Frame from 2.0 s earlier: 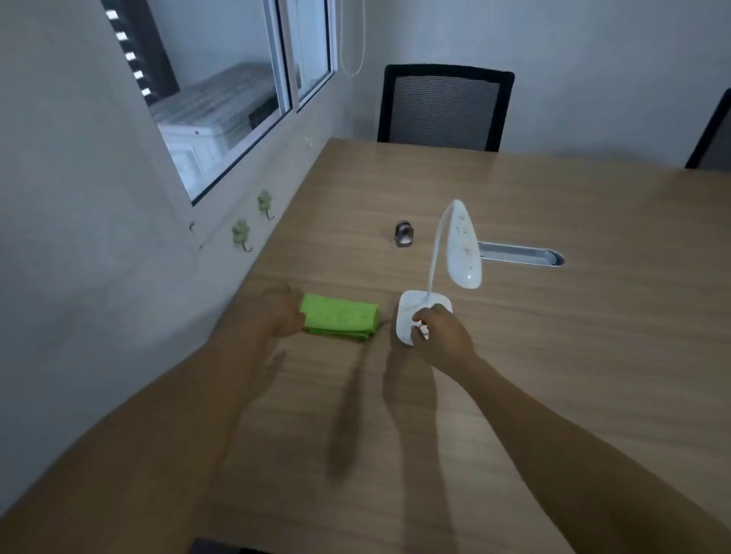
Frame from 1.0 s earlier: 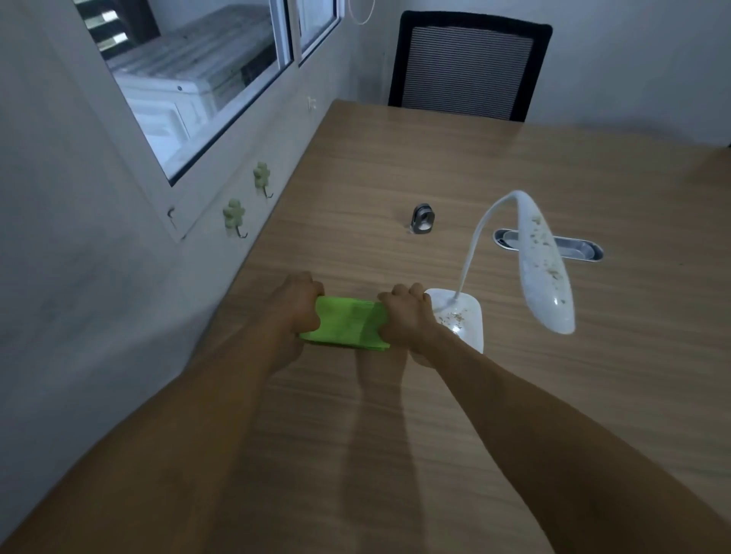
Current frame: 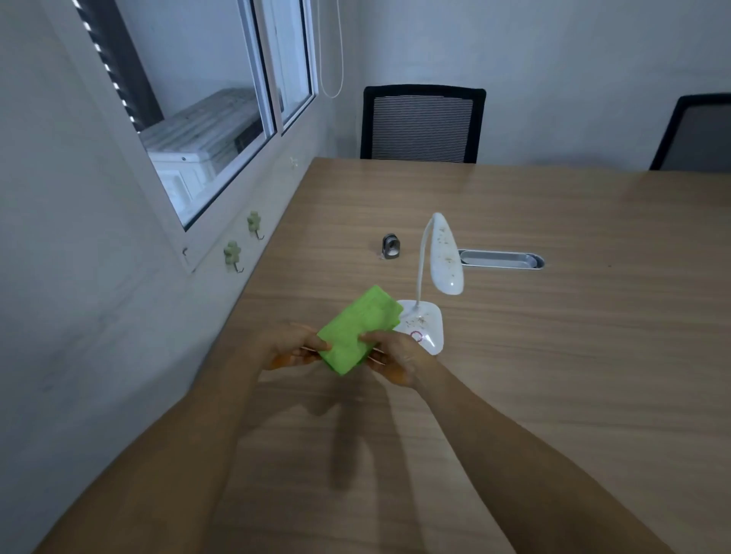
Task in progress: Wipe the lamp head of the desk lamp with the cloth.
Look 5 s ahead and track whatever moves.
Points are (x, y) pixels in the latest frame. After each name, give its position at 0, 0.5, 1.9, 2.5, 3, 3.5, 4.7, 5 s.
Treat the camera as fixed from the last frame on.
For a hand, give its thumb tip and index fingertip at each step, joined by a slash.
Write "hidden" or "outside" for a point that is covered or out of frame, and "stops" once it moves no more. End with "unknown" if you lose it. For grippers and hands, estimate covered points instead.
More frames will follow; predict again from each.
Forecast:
folded green cloth: (360, 329) (451, 338) (466, 302) (445, 236) (460, 293) (458, 273) (479, 242) (458, 260)
left hand: (330, 349)/(333, 343) (377, 274)/(361, 280) (436, 211)/(432, 220) stops
right hand: (357, 339)/(358, 331) (452, 321)/(444, 323) (511, 302)/(463, 291) (491, 246)/(442, 233) (513, 293)/(463, 281) (505, 293)/(462, 273) (528, 263)/(484, 237) (509, 286)/(463, 261)

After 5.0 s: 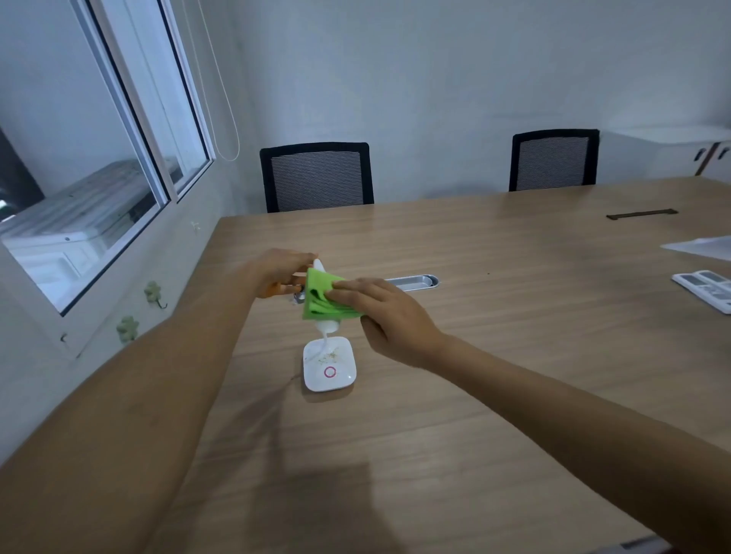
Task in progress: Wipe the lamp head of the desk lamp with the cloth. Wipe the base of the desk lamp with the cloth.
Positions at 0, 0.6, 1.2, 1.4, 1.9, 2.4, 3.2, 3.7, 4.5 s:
folded green cloth: (328, 296) (315, 293) (364, 291) (372, 310) (361, 340) (339, 353) (325, 399) (314, 377) (315, 402)
left hand: (319, 256)/(320, 264) (318, 258)/(319, 267) (317, 259)/(317, 265) (321, 257)/(321, 264) (276, 374)/(264, 360) (266, 418)/(256, 396) (264, 419)/(256, 401) stops
right hand: (371, 309)/(334, 296) (350, 293)/(325, 294) (398, 314)/(372, 287) (398, 330)/(377, 305) (383, 352)/(368, 333) (354, 367)/(344, 356) (351, 406)/(329, 399) (332, 395)/(321, 385) (334, 410)/(322, 406)

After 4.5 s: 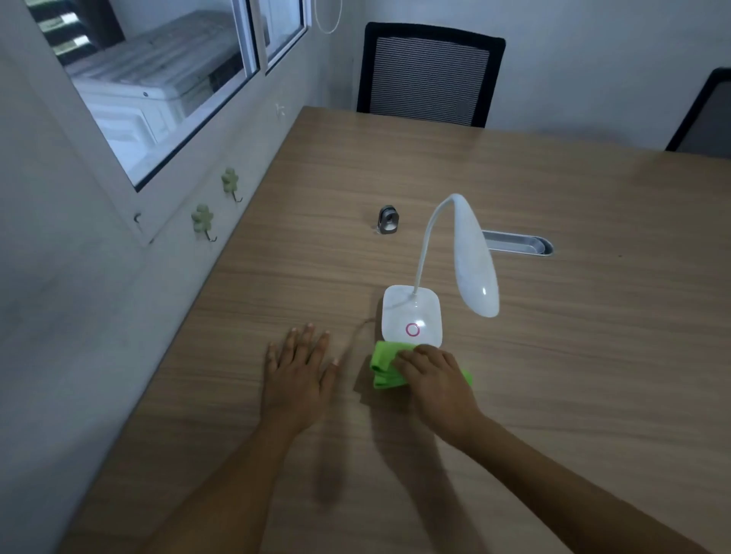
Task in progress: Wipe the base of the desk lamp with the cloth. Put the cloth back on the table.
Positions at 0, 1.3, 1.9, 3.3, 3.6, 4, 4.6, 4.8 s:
folded green cloth: (395, 364) (393, 367) (452, 346) (439, 307) (435, 304) (430, 302) (391, 306) (348, 276)
right hand: (418, 383)/(400, 369) (421, 390)/(399, 372) (478, 365)/(456, 345) (459, 338)/(449, 320) (451, 317)/(446, 306) (444, 314)/(437, 301) (419, 330)/(405, 309) (377, 303)/(364, 279)

